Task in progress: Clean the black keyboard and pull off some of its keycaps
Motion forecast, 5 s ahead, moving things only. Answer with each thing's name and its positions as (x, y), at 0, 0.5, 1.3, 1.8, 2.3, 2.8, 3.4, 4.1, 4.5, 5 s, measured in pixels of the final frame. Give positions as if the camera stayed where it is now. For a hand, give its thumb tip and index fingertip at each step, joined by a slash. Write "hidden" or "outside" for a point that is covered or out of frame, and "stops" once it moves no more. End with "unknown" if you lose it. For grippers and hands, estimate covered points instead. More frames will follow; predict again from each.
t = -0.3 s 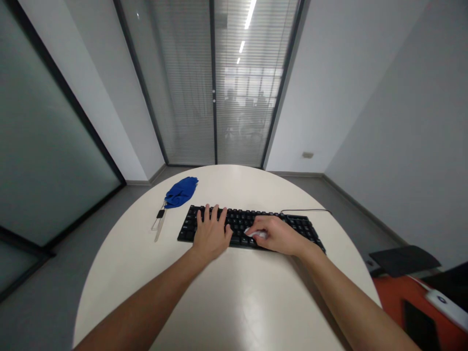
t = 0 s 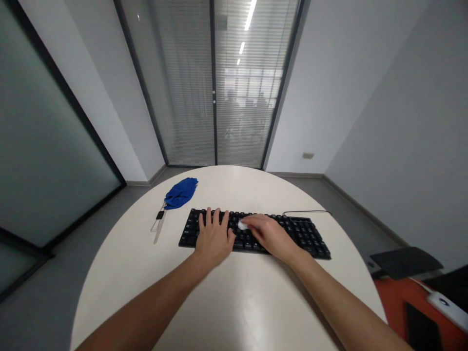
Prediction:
black keyboard: (252, 233) (253, 232) (254, 233) (254, 233) (254, 233) (254, 233) (261, 235) (294, 249) stops
white wipe: (243, 224) (247, 246) (269, 209) (277, 197) (293, 197) stops
black wire keycap puller: (159, 215) (159, 215) (159, 215) (159, 215) (159, 215) (159, 210) (158, 204) (222, 217) (234, 223) (228, 213)
left hand: (228, 229)/(228, 212) (229, 229)/(228, 212) (231, 230)/(230, 212) (232, 229)/(230, 212) (233, 228)/(232, 210) (164, 200)/(159, 197) (158, 211)/(154, 211) (227, 211)/(222, 209) (237, 215)/(229, 221) (228, 207)/(223, 210)
right hand: (253, 226)/(240, 224) (257, 245)/(243, 250) unknown

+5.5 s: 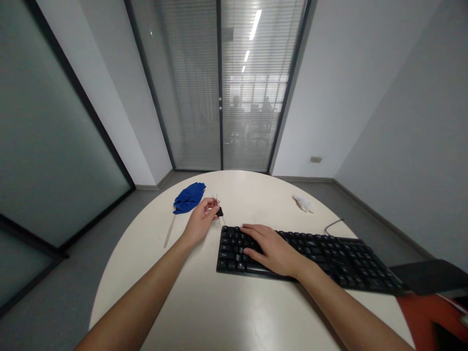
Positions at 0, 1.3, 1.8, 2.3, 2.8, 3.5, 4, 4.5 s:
black wire keycap puller: (219, 212) (227, 217) (228, 217) (233, 215) (235, 214) (238, 210) (238, 209) (238, 213)
left hand: (221, 207)/(217, 204) (227, 220)/(228, 217) (225, 224)/(226, 216) (225, 229)/(229, 226) (226, 228)/(230, 227) (227, 223)/(231, 219) stops
right hand: (247, 250)/(240, 230) (243, 238)/(239, 223) (225, 224)/(227, 227) (229, 222)/(228, 223) (231, 218)/(230, 219) stops

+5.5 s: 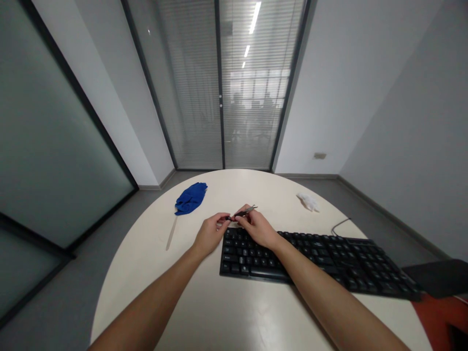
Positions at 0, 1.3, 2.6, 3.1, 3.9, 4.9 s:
black keycap: (228, 217) (226, 216) (224, 213) (218, 220) (218, 217) (212, 198)
left hand: (229, 221)/(230, 216) (227, 216)/(228, 214) (224, 213)/(224, 212) (216, 221)/(222, 218) (216, 220)/(222, 215) (209, 199)/(215, 195)

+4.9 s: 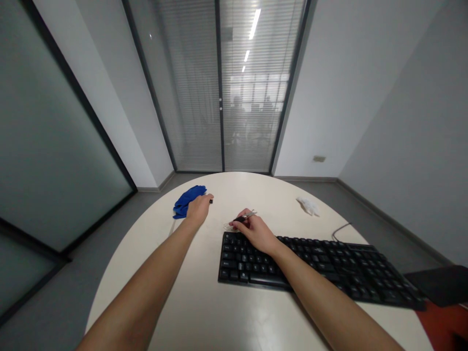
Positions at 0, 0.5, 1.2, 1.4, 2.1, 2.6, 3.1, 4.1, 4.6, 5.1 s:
black keyboard: (312, 268) (312, 268) (312, 268) (312, 268) (312, 268) (312, 268) (304, 267) (296, 263) stops
blue cloth: (188, 200) (186, 199) (174, 202) stops
left hand: (208, 203)/(214, 198) (194, 203)/(199, 198) (187, 203)/(189, 201) (204, 202)/(207, 195) (210, 204)/(212, 197) (225, 224)/(228, 218) (225, 237)/(230, 228) stops
right hand: (233, 223)/(237, 222) (233, 223)/(237, 222) (233, 224)/(237, 223) (233, 224)/(237, 223) (234, 223)/(237, 223) (239, 214)/(240, 218) (237, 219)/(238, 221) stops

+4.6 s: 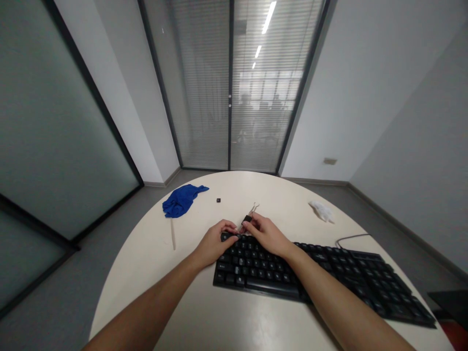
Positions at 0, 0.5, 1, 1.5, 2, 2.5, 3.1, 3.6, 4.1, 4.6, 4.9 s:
black keycap: hidden hidden hidden (238, 234) (223, 220) (225, 208) (224, 200) stops
left hand: (236, 238)/(236, 230) (236, 237)/(237, 234) (238, 239)/(244, 234) (237, 236)/(240, 233) (221, 224)/(223, 221) (224, 209)/(226, 207) (222, 201)/(224, 198) (221, 202)/(225, 199) (221, 203)/(226, 198) (235, 226)/(239, 224) (239, 229)/(244, 232)

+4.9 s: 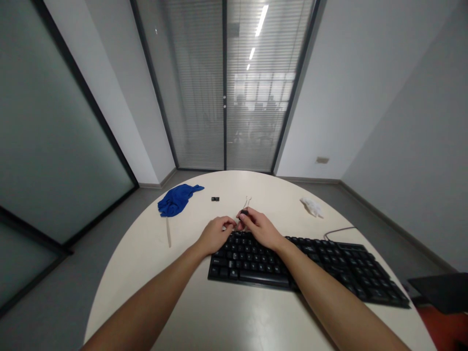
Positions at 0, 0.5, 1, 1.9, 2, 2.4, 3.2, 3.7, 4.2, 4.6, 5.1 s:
black wire keycap puller: (244, 212) (242, 222) (244, 217) (247, 214) stops
black keycap: hidden hidden hidden hidden hidden (238, 229) (232, 216) (222, 216) (223, 210) (223, 201) (223, 199)
left hand: (233, 226)/(238, 228) (233, 232)/(236, 234) (235, 235)/(239, 232) (237, 233)/(237, 228) (237, 233)/(237, 229) (237, 234)/(241, 230) (230, 220)/(232, 216) (220, 218)/(223, 215) (223, 212)/(225, 211) (225, 202)/(226, 202) (223, 201)/(225, 200)
right hand: (240, 215)/(240, 223) (237, 227)/(236, 230) (239, 225)/(239, 229) (241, 218)/(242, 225) (240, 219)/(241, 226) (240, 217)/(241, 223) (242, 215)/(239, 211) stops

